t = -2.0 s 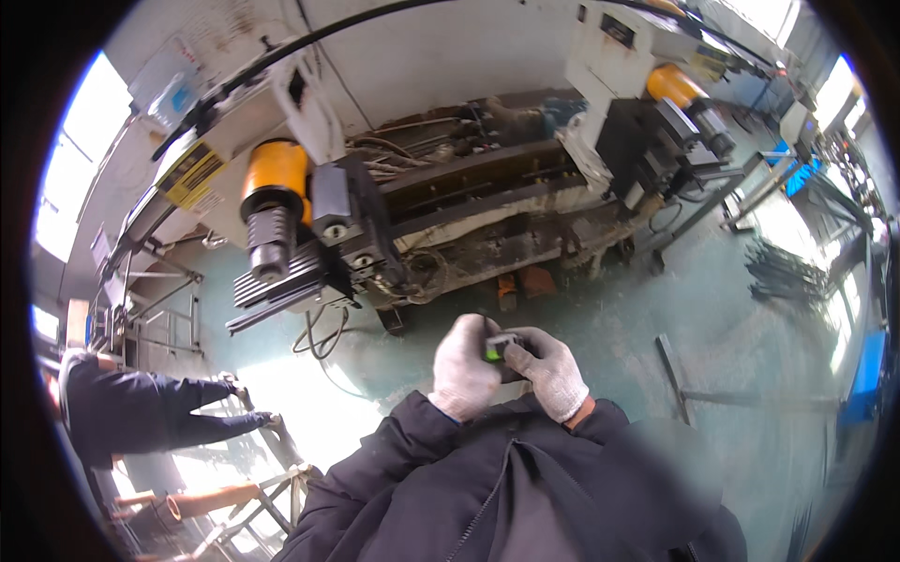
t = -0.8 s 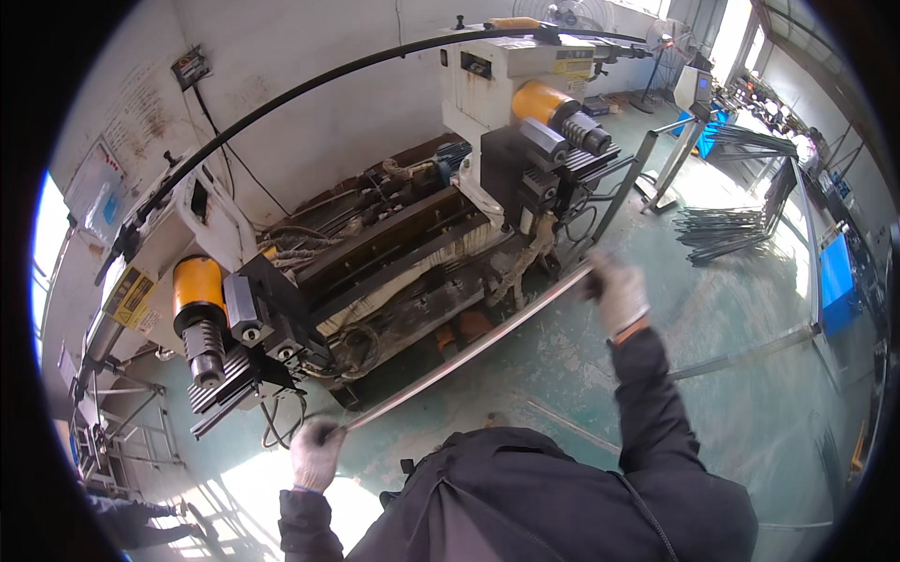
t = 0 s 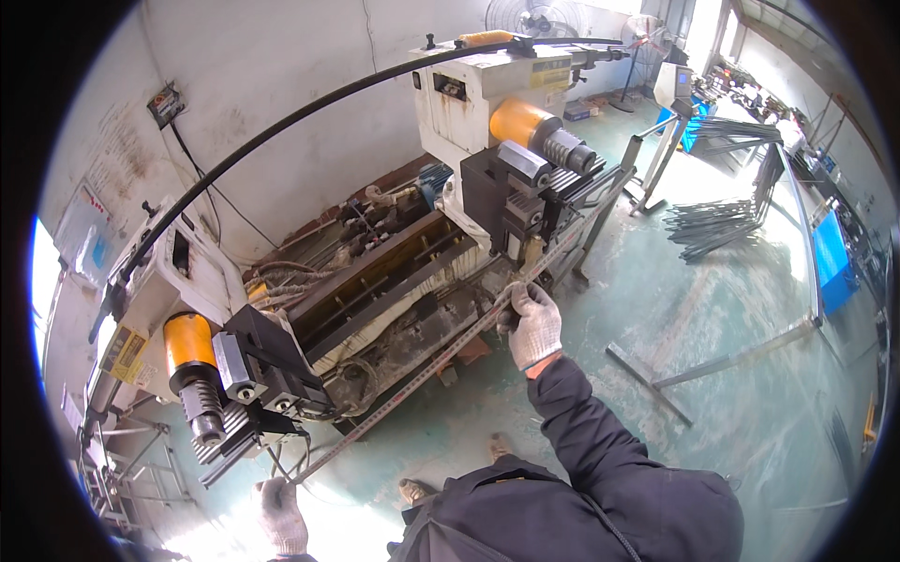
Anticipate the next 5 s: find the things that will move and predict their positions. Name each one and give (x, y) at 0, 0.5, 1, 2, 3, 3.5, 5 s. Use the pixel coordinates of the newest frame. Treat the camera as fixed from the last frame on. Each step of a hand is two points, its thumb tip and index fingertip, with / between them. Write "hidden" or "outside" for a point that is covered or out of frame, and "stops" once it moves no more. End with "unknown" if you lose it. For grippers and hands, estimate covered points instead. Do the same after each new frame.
green tape measure: (281, 492) (210, 491) hidden hidden (191, 478) stops
left hand: (290, 489)/(285, 488) (228, 484)/(227, 478) (207, 488)/(206, 487) (203, 486)/(202, 483) (199, 472)/(196, 471) stops
right hand: (519, 281)/(509, 290) (467, 279)/(459, 285) (502, 269)/(486, 276) (476, 266)/(464, 276) (437, 282)/(430, 284) (426, 288)/(423, 289) (428, 286)/(423, 287)

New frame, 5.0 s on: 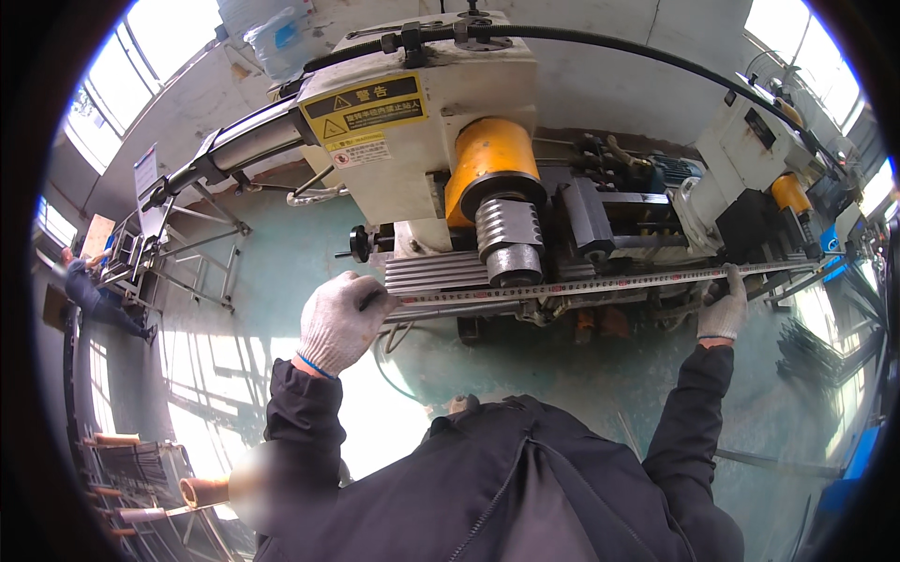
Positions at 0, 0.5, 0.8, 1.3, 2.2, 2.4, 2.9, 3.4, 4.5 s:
green tape measure: (368, 299) (367, 299) (367, 300) (394, 325) (369, 416) (320, 405) (283, 342) (263, 309) (266, 269)
left hand: (396, 302)/(381, 302) (391, 301)/(380, 299) (393, 302)/(380, 301) (412, 329)/(403, 321) (361, 395)/(372, 394) (306, 383)/(320, 382) (280, 324)/(291, 329) (271, 295)/(272, 302) (271, 272)/(271, 275)
right hand: (734, 268)/(726, 266) (735, 268)/(727, 267) (734, 267)/(727, 265) (756, 286)/(750, 286) (398, 397)/(404, 394) (351, 376)/(359, 374) (336, 319)/(346, 324) (327, 294)/(334, 298) (363, 225)/(366, 226)

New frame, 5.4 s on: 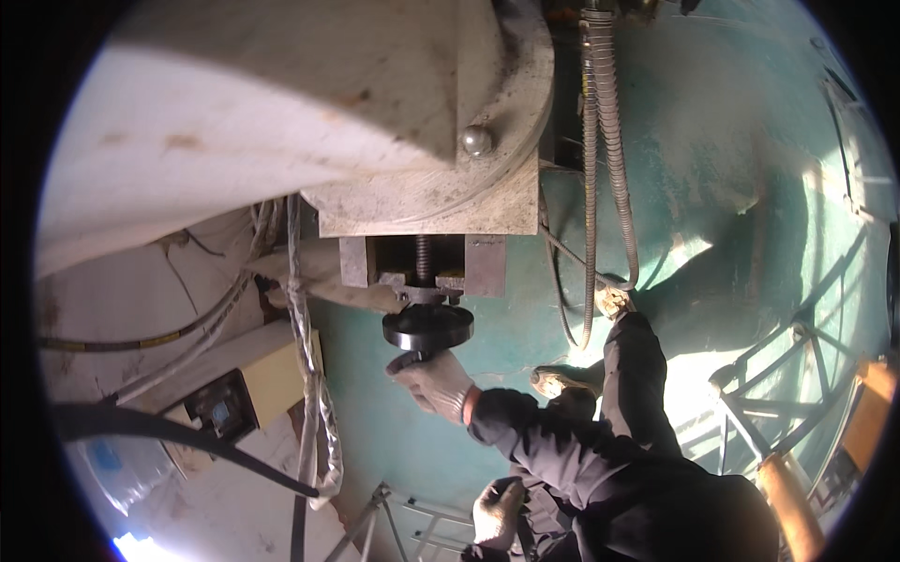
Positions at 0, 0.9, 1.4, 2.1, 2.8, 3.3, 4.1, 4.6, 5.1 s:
black handwheel with crank: (427, 326) (431, 314) (414, 366) stops
left hand: (518, 486)/(522, 484) (499, 487)/(503, 476) outside unknown
right hand: (388, 364)/(393, 368) (391, 351)/(414, 349) unknown

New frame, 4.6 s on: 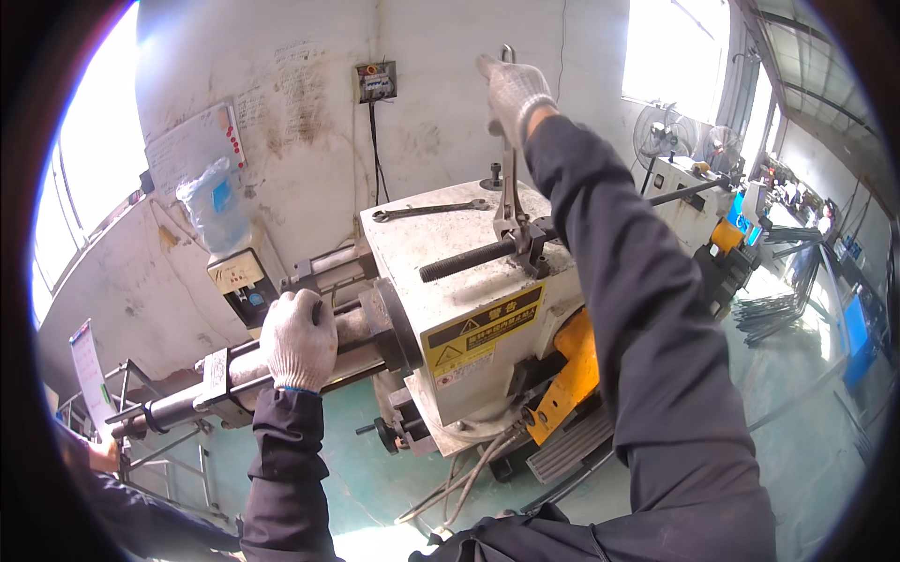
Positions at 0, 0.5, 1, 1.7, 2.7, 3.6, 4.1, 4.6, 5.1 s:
large silver adjustable wrench: (509, 155) (589, 238) (536, 158) (630, 209) (587, 162) (576, 167) (539, 151) (422, 173) (430, 236)
right hand: (523, 48)/(517, 81) (712, 229)/(664, 252) (537, 59)/(540, 96) (745, 190)/(701, 228) (681, 77)/(665, 137) (661, 70)/(638, 141) (535, 63)/(532, 91) (377, 152)/(366, 150) (522, 255)/(506, 228)

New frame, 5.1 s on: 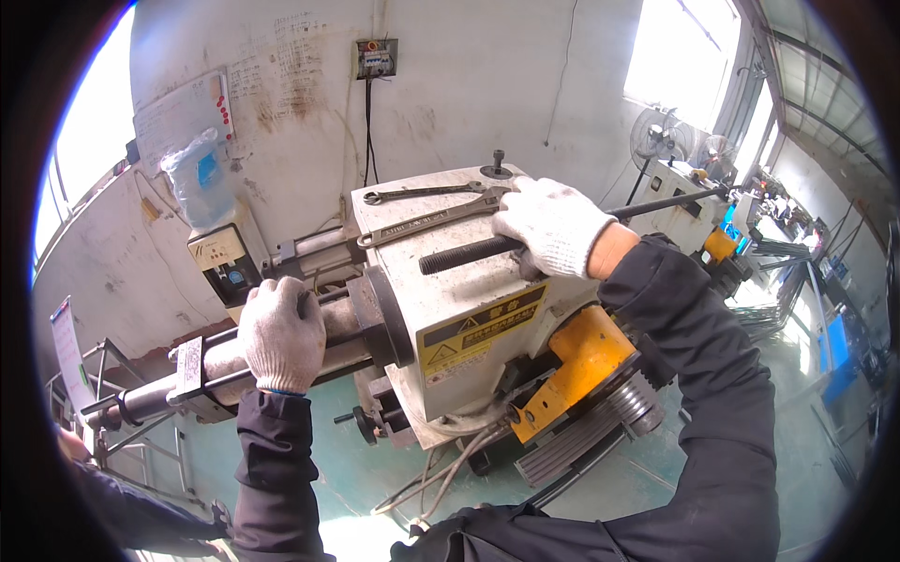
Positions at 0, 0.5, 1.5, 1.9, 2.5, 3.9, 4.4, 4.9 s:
green tape measure: (302, 301) (302, 302) (315, 283) (262, 452) outside hidden hidden hidden
left hand: (304, 296)/(299, 298) (306, 292)/(300, 294) (314, 281)/(308, 281) (280, 469)/(286, 453) outside unknown
right hand: (525, 250)/(510, 220) (513, 248)/(478, 225) (529, 170)/(529, 147) (342, 447)/(336, 435) (354, 523)/(364, 513) (149, 559)/(153, 557) unknown

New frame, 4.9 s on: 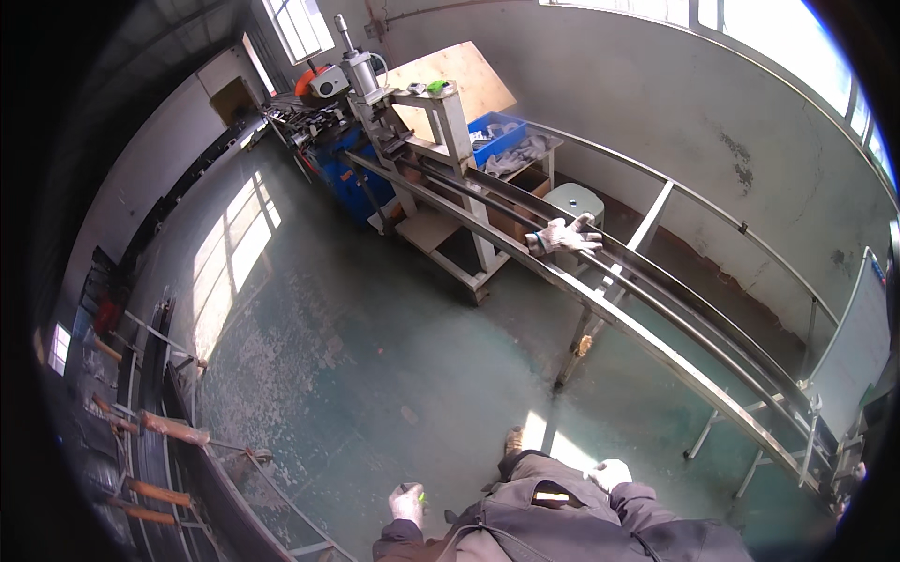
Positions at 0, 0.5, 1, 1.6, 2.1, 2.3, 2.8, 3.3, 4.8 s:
green tape measure: (420, 499) (400, 334) (386, 237) (393, 214) (418, 188) (429, 180) (425, 206) (426, 204) (439, 205)
black desktop calculator: hidden hidden (480, 131) (479, 159) (495, 128) (471, 145) (458, 184) (463, 185) (471, 189)
left hand: (418, 487)/(418, 487) (397, 317)/(401, 317) (387, 225)/(392, 228) (401, 210)/(400, 212) (428, 172)/(434, 191) (440, 161)/(453, 185) (443, 193)/(452, 206) (442, 190)/(455, 202) (454, 195)/(462, 203)
right hand: (589, 475)/(593, 476) (493, 212)/(498, 211) (493, 138)/(499, 139) (492, 150)/(495, 152) (515, 124)/(518, 126) (493, 145)/(497, 147) (477, 184)/(489, 181) (480, 198)/(502, 188) (455, 210)/(511, 200)

